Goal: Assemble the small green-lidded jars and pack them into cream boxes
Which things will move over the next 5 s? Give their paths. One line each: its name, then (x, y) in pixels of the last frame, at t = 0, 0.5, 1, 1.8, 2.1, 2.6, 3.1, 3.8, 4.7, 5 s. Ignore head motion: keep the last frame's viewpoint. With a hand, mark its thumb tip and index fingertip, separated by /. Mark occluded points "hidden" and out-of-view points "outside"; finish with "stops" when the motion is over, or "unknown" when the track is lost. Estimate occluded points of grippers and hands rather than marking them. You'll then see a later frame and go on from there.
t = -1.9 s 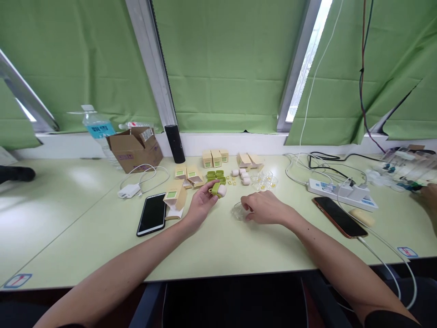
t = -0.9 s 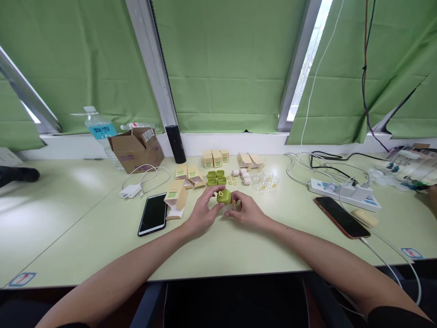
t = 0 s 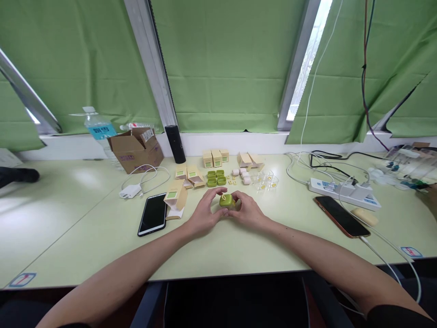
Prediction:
cream cardboard box: (244, 159) (244, 159) (244, 159) (244, 159) (244, 159) (244, 159) (243, 159) (214, 177) (228, 191) (228, 190)
left hand: (226, 209)/(227, 192) (217, 201)/(219, 190) (219, 208)/(222, 201) (220, 207)/(224, 202) (221, 204)/(223, 194) (220, 205)/(224, 199) (217, 201)/(222, 196) (210, 180)/(205, 180) (226, 203)/(226, 188) (226, 202)/(226, 188)
right hand: (224, 212)/(229, 202) (227, 214)/(232, 202) (231, 208)/(227, 200) (231, 208)/(228, 203) (234, 203)/(232, 198) (247, 177)/(244, 171) (246, 163)/(246, 166) (232, 203)/(226, 200) (234, 203)/(228, 190) (233, 202)/(228, 190)

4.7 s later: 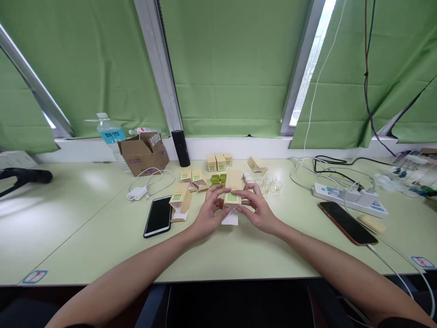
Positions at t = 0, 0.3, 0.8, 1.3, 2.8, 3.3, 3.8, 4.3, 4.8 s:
cream cardboard box: (233, 194) (232, 194) (235, 191) (232, 195) (225, 187) (220, 193) (220, 196) (227, 211) (235, 213)
left hand: (230, 207)/(230, 191) (229, 206)/(230, 191) (234, 217)/(231, 188) (228, 206)/(227, 194) (224, 201)/(216, 195) (218, 201)/(213, 186) (226, 206)/(213, 187) (232, 213)/(239, 201) (232, 214)/(229, 203)
right hand: (238, 207)/(232, 193) (237, 206)/(232, 194) (239, 202)/(235, 189) (238, 210)/(232, 193) (236, 216)/(227, 198) (239, 205)/(236, 191) (243, 203)/(241, 195) (238, 213)/(235, 193) (239, 209)/(234, 197)

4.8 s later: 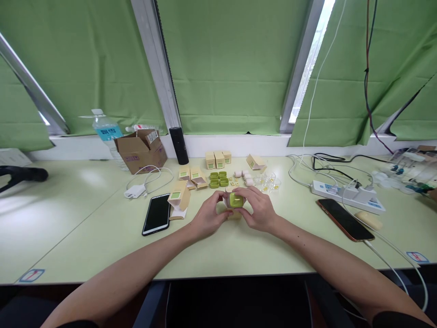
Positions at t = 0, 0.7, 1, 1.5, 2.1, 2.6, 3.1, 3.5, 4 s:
left hand: (231, 211)/(228, 200) (231, 212)/(229, 197) (231, 211)/(230, 196) (231, 211)/(228, 195) (223, 202)/(226, 197) (227, 203)/(228, 204) (227, 202)/(231, 205) (226, 204)/(226, 201) (224, 207)/(231, 208)
right hand: (238, 206)/(233, 195) (242, 199)/(238, 200) (242, 197)/(238, 197) (237, 201)/(233, 205) (245, 194)/(243, 197) (239, 200)/(237, 205) (239, 202)/(237, 198) (239, 202)/(238, 204) (241, 205)/(237, 211)

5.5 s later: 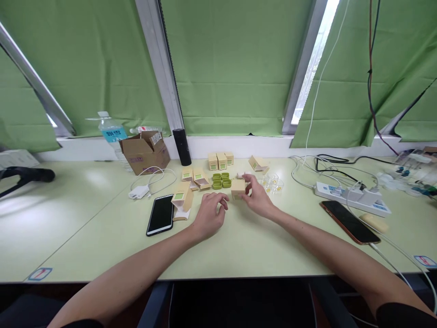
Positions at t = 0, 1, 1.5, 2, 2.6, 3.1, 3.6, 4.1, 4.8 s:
cream cardboard box: (238, 188) (231, 163) stops
green jar lid: (216, 185) (216, 185) (216, 185) (216, 185) (216, 185) (216, 185) (220, 182) (222, 191) (227, 196)
left hand: (220, 208)/(228, 205) (222, 210)/(232, 206) (224, 212)/(232, 213) (224, 215)/(233, 215) (226, 211)/(229, 202) (222, 196)/(220, 191) (224, 195)/(223, 192) (225, 195)/(218, 190) (226, 203)/(228, 190)
right hand: (240, 194)/(241, 177) (237, 169)/(232, 166) (236, 169)/(237, 165) (241, 202)/(238, 201) (238, 198)/(237, 193) (237, 199)/(237, 194) (238, 199)/(237, 191) (245, 193)/(241, 191) (243, 197)/(238, 196)

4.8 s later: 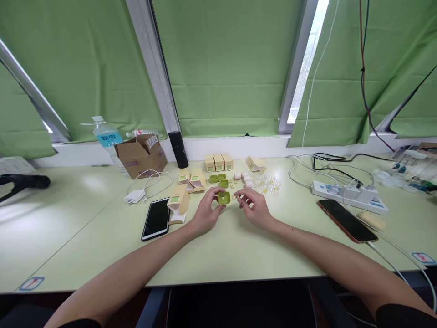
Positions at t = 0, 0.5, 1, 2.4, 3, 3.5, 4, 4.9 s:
green jar lid: (223, 198) (228, 205) (229, 207) (228, 209) (228, 202) (231, 203) (232, 201) (229, 206)
small gold ring: (236, 197) (234, 203) (233, 207) hidden hidden hidden hidden hidden
left hand: (223, 205)/(225, 192) (228, 210)/(230, 199) (232, 214)/(232, 203) (234, 217)/(235, 203) (233, 210)/(231, 197) (227, 200)/(227, 204) (226, 199)/(229, 192) (226, 205)/(235, 197)
right hand: (240, 199)/(234, 198) (238, 206)/(232, 205) (236, 205)/(230, 207) (235, 208)/(230, 213) (234, 210)/(231, 195) (233, 208)/(232, 197) (235, 206)/(232, 195) (234, 207)/(227, 206)

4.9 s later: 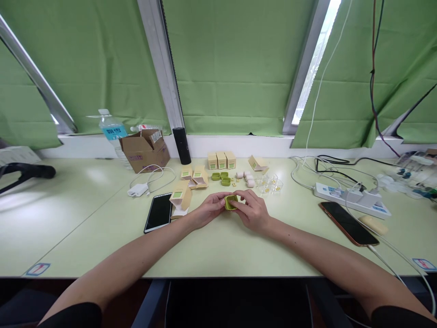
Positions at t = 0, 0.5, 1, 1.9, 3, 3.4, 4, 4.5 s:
green jar lid: (231, 203) (231, 203) (224, 192) (224, 191) (228, 197) stops
pale pink puff: (251, 183) (251, 183) (250, 183) (247, 181) (235, 195) (235, 196) stops
left hand: (228, 202)/(237, 195) (228, 202)/(237, 195) (221, 189)/(225, 186) (221, 188)/(223, 184) (230, 195)/(229, 191) (230, 196)/(231, 191) (233, 205)/(232, 186) (235, 201)/(232, 189)
right hand: (235, 205)/(229, 203) (236, 204)/(230, 206) (253, 187)/(249, 179) (246, 183)/(248, 178) (234, 196)/(231, 195) (233, 197)/(230, 195) (229, 201)/(230, 199) (233, 205)/(231, 194)

